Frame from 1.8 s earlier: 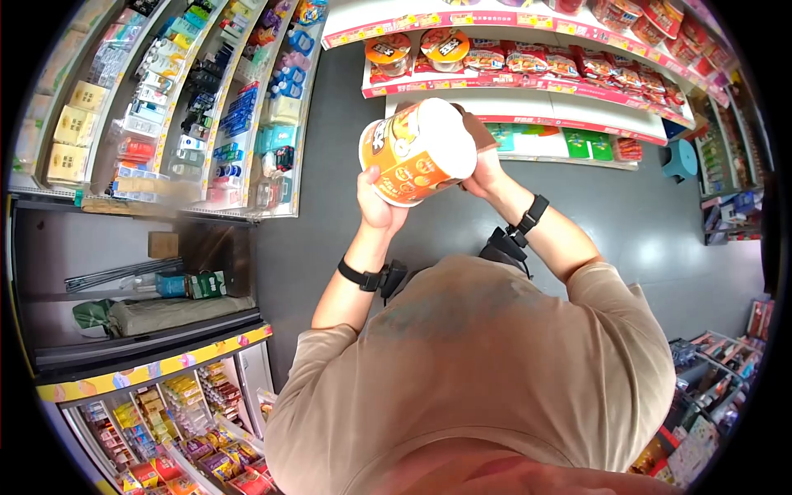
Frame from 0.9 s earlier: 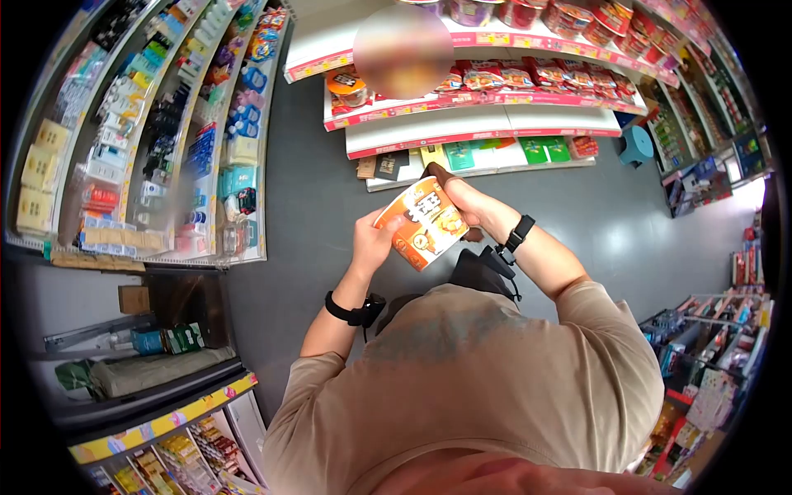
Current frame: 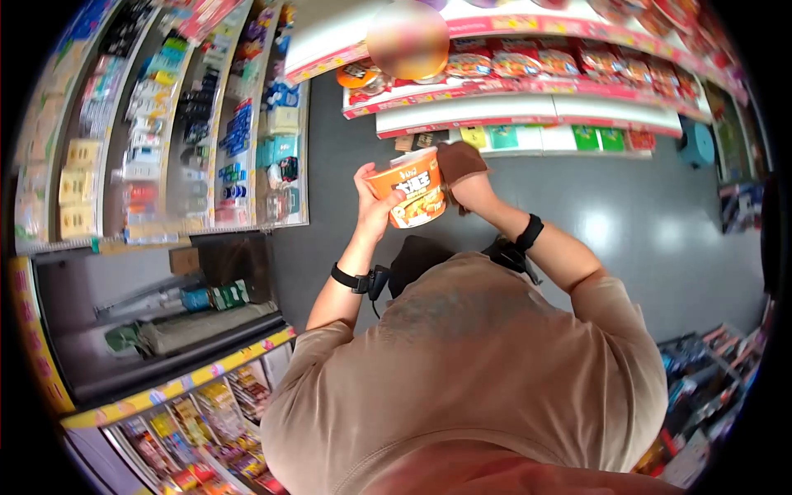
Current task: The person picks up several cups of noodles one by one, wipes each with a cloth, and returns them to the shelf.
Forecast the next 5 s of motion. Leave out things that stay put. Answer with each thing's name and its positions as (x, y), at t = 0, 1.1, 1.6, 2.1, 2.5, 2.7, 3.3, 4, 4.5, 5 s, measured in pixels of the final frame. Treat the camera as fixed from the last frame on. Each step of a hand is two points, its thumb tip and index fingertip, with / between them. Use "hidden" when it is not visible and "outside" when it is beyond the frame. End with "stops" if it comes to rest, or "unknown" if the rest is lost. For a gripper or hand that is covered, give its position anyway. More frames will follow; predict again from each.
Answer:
orange noodle cup: (410, 189) (296, 55) (309, 48) hidden hidden hidden hidden hidden hidden hidden
orange noodle cup: hidden outside outside outside outside outside outside (325, 63) (345, 181) (308, 233)
brown cloth: (459, 163) hidden hidden (504, 201) (550, 194) (554, 196) (560, 272) (587, 234) (445, 145) (291, 218)
left hand: (401, 190)/(371, 165) (310, 65)/(285, 54) (313, 45)/(305, 36) (301, 64)/(301, 62) (291, 57)/(283, 55) (308, 23)/(292, 11) outside (260, 75)/(303, 48) (281, 201)/(317, 161) (263, 244)/(283, 219)
right hand: (442, 165)/(443, 156) (517, 192)/(533, 203) (505, 196)/(521, 209) (511, 189)/(522, 198) (541, 192)/(559, 189) (549, 197)/(565, 194) (559, 258)/(571, 259) (588, 233)/(597, 214) (456, 195)/(467, 118) (287, 224)/(286, 197)

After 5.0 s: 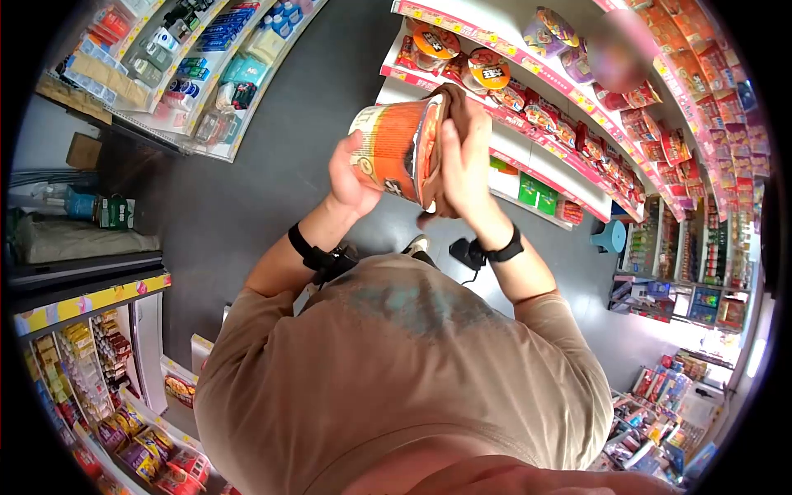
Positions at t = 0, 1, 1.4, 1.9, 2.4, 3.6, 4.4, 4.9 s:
orange noodle cup: (400, 151) (335, 128) (404, 133) (418, 154) (405, 165) (409, 130) (471, 104) (479, 144)
brown cloth: (452, 124) (387, 186) (435, 182) (462, 131) (445, 143) (469, 130) (504, 154) (512, 190)
left hand: (355, 130)/(394, 119) (276, 141)/(306, 102) (386, 144)/(364, 89) (438, 191)/(400, 103) (429, 205)/(391, 111) (435, 152)/(393, 95) (481, 131)/(441, 93) (484, 169)/(458, 107)
right hand: (446, 126)/(461, 102) (399, 120)/(395, 105) (462, 139)/(448, 118) (446, 186)/(454, 153) (431, 173)/(436, 140) (436, 162)/(451, 136) (490, 147)/(476, 142) (537, 140)/(503, 124)

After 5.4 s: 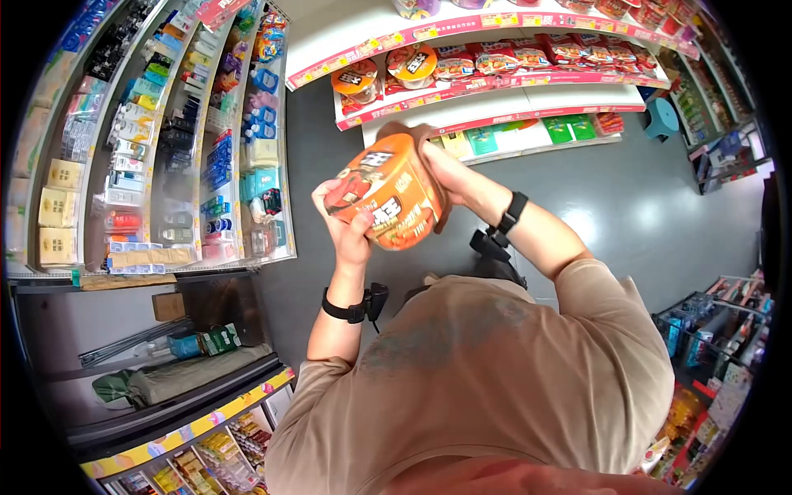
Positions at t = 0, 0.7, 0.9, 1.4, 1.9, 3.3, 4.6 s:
orange noodle cup: (387, 194) (383, 199) (395, 206) (374, 188) (389, 203) (401, 125) (279, 96)
brown cloth: (420, 142) (424, 157) (447, 202) (429, 186) (437, 229) (435, 166) (440, 162)
left hand: (367, 209)/(338, 180) (364, 206)/(343, 185) (370, 214)/(352, 186) (321, 193)/(345, 168) (365, 209)/(340, 178) (404, 136)/(368, 144) (294, 100)/(270, 108)
right hand: (410, 144)/(385, 157) (419, 163)/(408, 169) (414, 149)/(395, 163) (421, 170)/(403, 178) (417, 164)/(391, 173) (429, 106)/(403, 115) (440, 145)/(434, 157)

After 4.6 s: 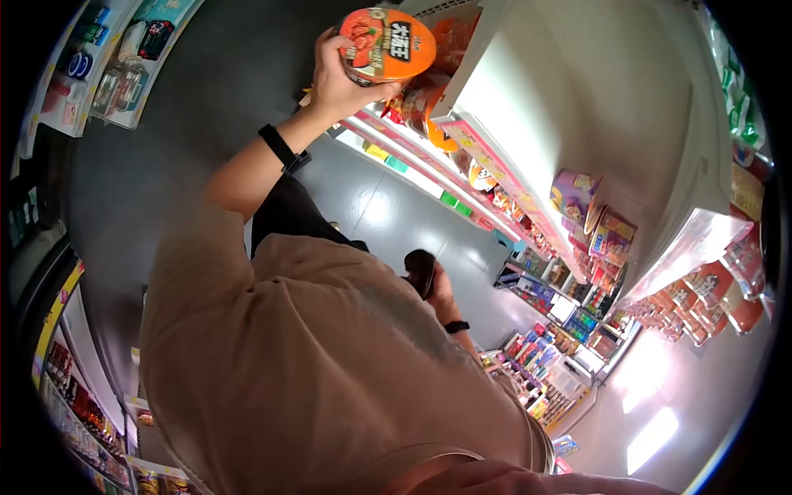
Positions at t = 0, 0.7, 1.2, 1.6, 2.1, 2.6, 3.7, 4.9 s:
orange noodle cup: (385, 47) (433, 222) (490, 274) (494, 293) (475, 306) (458, 298) (483, 263) hidden
orange noodle cup: (476, 174) (476, 174) (476, 174) (491, 176) (489, 160) hidden (507, 159) (507, 159)
brown cloth: (420, 271) (450, 255) (479, 293) (479, 310) (464, 325) (451, 321) (475, 291) (439, 292)
left hand: (392, 83)/(350, 40) (410, 252)/(425, 212) (466, 293)/(501, 252) (474, 213)/(501, 178) (488, 182)/(508, 152) (508, 155)/(513, 121) (483, 260)/(480, 246) (521, 135)/(517, 114)
right hand: (430, 257)/(416, 257) (431, 268)/(468, 214) (464, 290)/(496, 273) (474, 302)/(496, 298) (457, 316)/(479, 311) (443, 312)/(462, 304) (467, 277)/(489, 275) (444, 289)/(450, 287)

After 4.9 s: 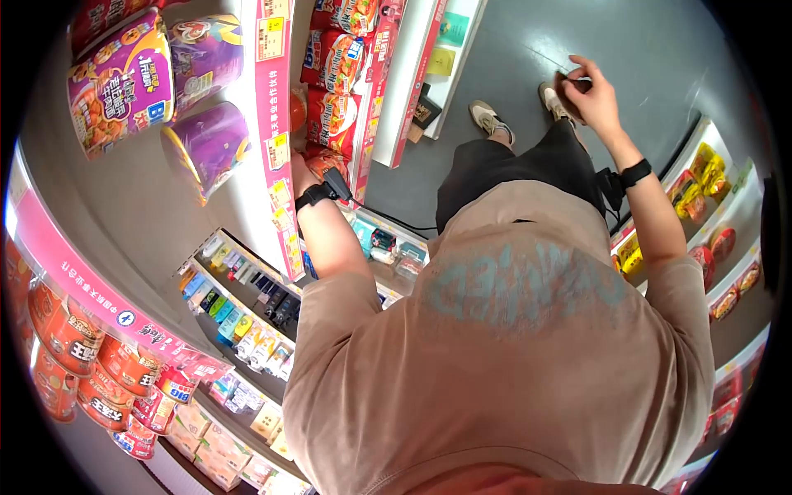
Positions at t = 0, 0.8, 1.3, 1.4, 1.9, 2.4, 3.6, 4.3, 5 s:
purple noodle cup: (205, 148) (205, 148) (205, 148) (205, 148) (199, 147) (203, 161) (488, 305) (413, 293) (408, 298)
brown cloth: (570, 94) (590, 101) (599, 78) (607, 70) (623, 58) (662, 78) (395, 385) (469, 340) (371, 341)
left hand: (262, 136)/(257, 142) (263, 123)/(253, 148) (349, 119)/(331, 123) (375, 146)/(355, 124) (212, 171)/(180, 213) (198, 175)/(183, 214) (495, 362)/(433, 321) (440, 339)/(369, 330) (429, 344)/(361, 330)
right hand: (566, 82)/(569, 59) (590, 91)/(597, 70) (606, 61)/(611, 39) (611, 52)/(614, 29) (618, 29)/outside (691, 70)/(676, 16) (415, 392)/(371, 375) (404, 330)/(391, 292) (396, 349)/(379, 339)

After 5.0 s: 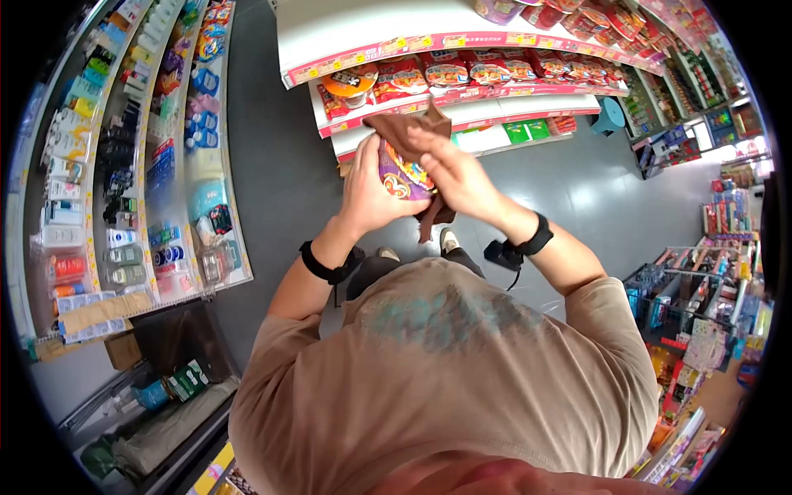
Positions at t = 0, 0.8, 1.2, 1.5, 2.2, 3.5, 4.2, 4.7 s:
purple noodle cup: (403, 171) (447, 136) (465, 152) (457, 135) (441, 117) (451, 116) (459, 116) (469, 126)
brown cloth: (415, 134) (490, 118) (487, 202) (502, 125) (475, 163) (496, 140) (503, 158) (532, 129)
left hand: (425, 202)/(382, 131) (480, 169)/(436, 98) (489, 183)/(455, 110) (495, 152)/(437, 98) (475, 132)/(433, 100) (485, 128)/(442, 101) (506, 136)/(442, 95) (490, 120)/(479, 91)
right hand: (426, 161)/(413, 143) (492, 160)/(486, 119) (481, 113)/(459, 117) (520, 96)/(474, 92) (501, 109)/(477, 102) (504, 93)/(477, 95) (512, 104)/(476, 100) (539, 114)/(506, 104)

